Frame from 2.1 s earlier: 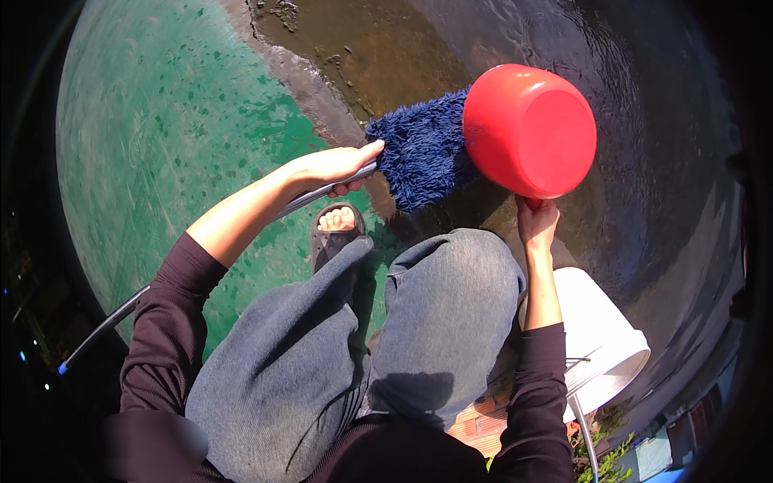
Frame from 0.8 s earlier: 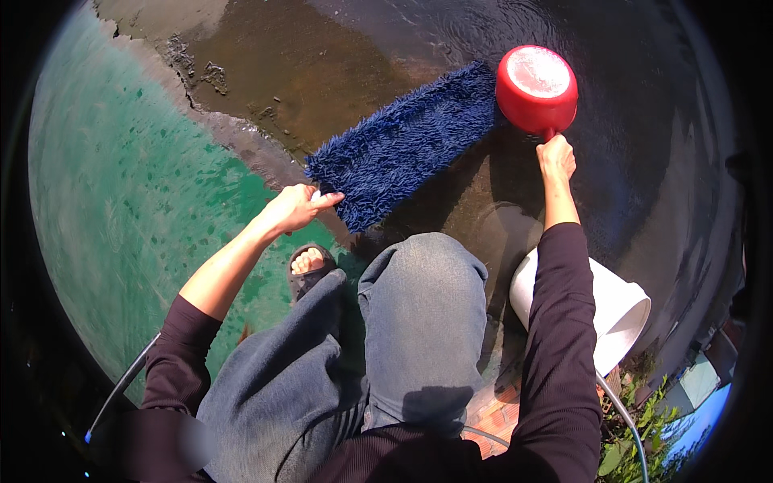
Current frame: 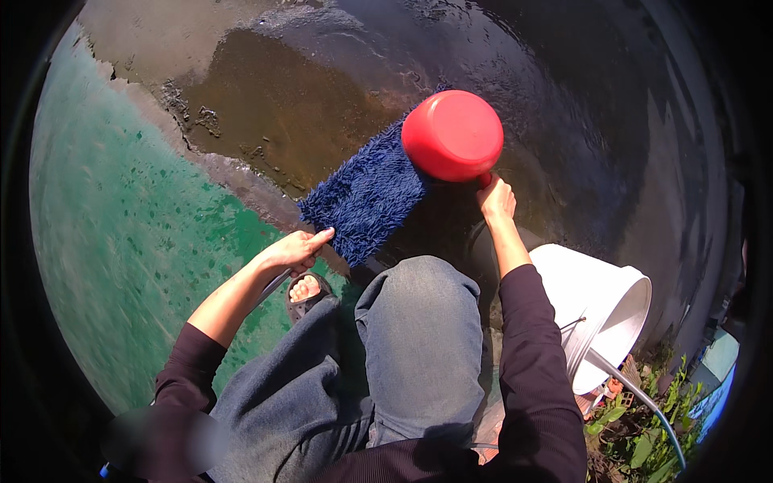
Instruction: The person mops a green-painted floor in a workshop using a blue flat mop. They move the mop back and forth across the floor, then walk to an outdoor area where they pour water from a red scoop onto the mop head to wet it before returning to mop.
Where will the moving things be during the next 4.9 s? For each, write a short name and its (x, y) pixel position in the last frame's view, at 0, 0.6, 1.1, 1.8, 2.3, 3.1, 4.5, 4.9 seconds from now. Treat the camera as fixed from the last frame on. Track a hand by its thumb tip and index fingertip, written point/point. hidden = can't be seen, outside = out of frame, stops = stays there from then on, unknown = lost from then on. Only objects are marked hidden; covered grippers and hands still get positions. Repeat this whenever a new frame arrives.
blue flat mop with metal handle: (374, 187) (404, 172) (406, 170) (410, 159) (413, 166) (397, 168) (378, 242) (381, 202)
red plastic water scoop: (453, 138) (671, 280) (581, 292) (611, 338) (614, 300) (497, 153) (383, 158) (422, 127)
left hand: (332, 231)/(307, 254) (341, 242)/(326, 265) (347, 242)/(334, 262) (347, 209)/(340, 237) (366, 205)/(355, 230) (373, 211)/(341, 219) (371, 256)/(329, 280) (373, 254)/(328, 276)
right hand: (485, 189)/(491, 179) (659, 333)/(653, 348) (553, 297)/(554, 298) (608, 379)/(596, 378) (609, 372)/(593, 367) (501, 209)/(511, 213) (451, 197)/(455, 181) (462, 184)/(467, 172)

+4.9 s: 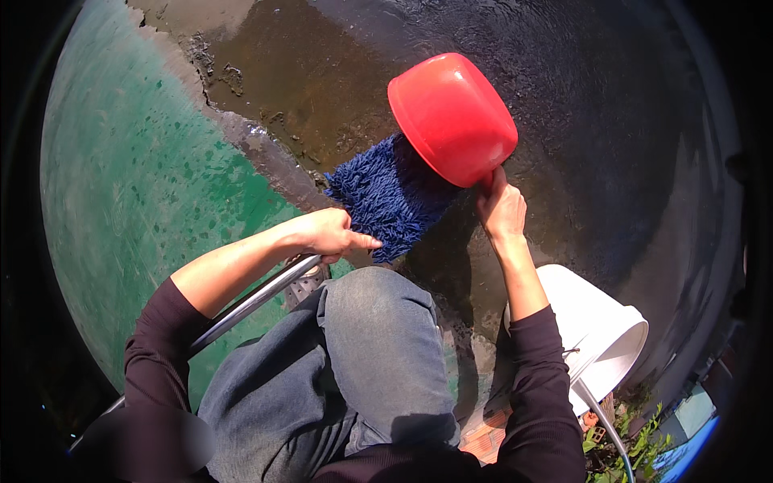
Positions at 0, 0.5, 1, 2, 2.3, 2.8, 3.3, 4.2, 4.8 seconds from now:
blue flat mop with metal handle: (396, 191) (398, 229) (407, 178) (407, 166) (381, 184) (399, 174) (407, 169) (414, 161) (465, 157)
red plastic water scoop: (453, 121) (377, 137) (500, 114) (505, 132) (463, 160) (486, 130) (514, 122) (526, 131) (597, 367)
left hand: (378, 245)/(327, 260) (369, 244)/(327, 242) (373, 238)/(326, 250) (370, 189)/(357, 236) (370, 195)/(359, 241) (366, 217)/(332, 243) (371, 216)/(327, 247) (360, 209)/(313, 228) (383, 181)/(317, 200)
right hand: (483, 188)/(491, 176) (479, 175)/(485, 162) (503, 166)/(512, 161) (505, 198)/(516, 191) (484, 211)/(495, 204) (495, 186)/(500, 173) (512, 178)/(520, 167) (534, 188)/(540, 187) (585, 398)/(585, 398)

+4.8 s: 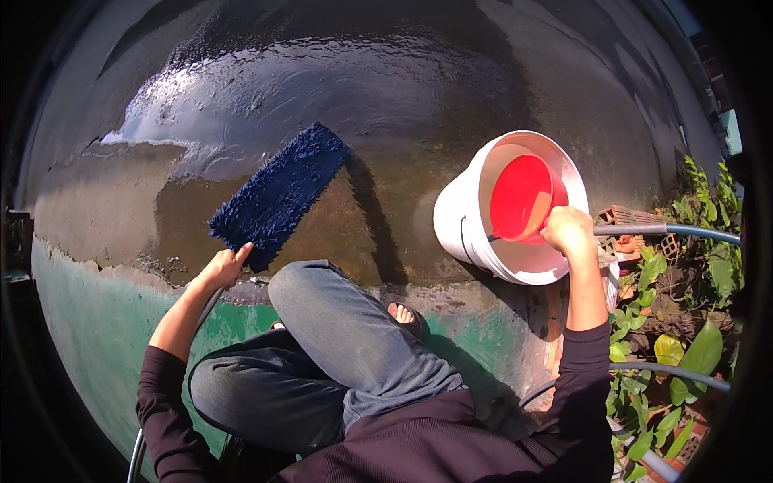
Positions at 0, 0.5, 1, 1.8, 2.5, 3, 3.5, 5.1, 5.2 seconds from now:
blue flat mop with metal handle: (280, 196) (325, 165) (309, 164) (260, 164) (219, 144) (201, 128) (238, 88) (144, 263) (142, 270)
red plastic water scoop: (527, 199) (492, 198) (540, 168) (279, 138) (248, 59) (228, 26) outside (586, 278) (586, 278)
left hand: (250, 242)/(235, 276) (297, 199)/(282, 225) (275, 180)/(263, 215) (275, 167)/(262, 179) (223, 133)/(208, 145) (200, 96)/(191, 114) (228, 72)/(178, 93) (89, 229)/(67, 279) (89, 237)/(68, 288)
right hand: (550, 229)/(555, 229) (492, 226)/(503, 226) (571, 228)/(575, 237) (328, 164)/(344, 157) (271, 111)/(289, 103) (226, 102)/(252, 65) (347, 63)/(364, 25) outside outside

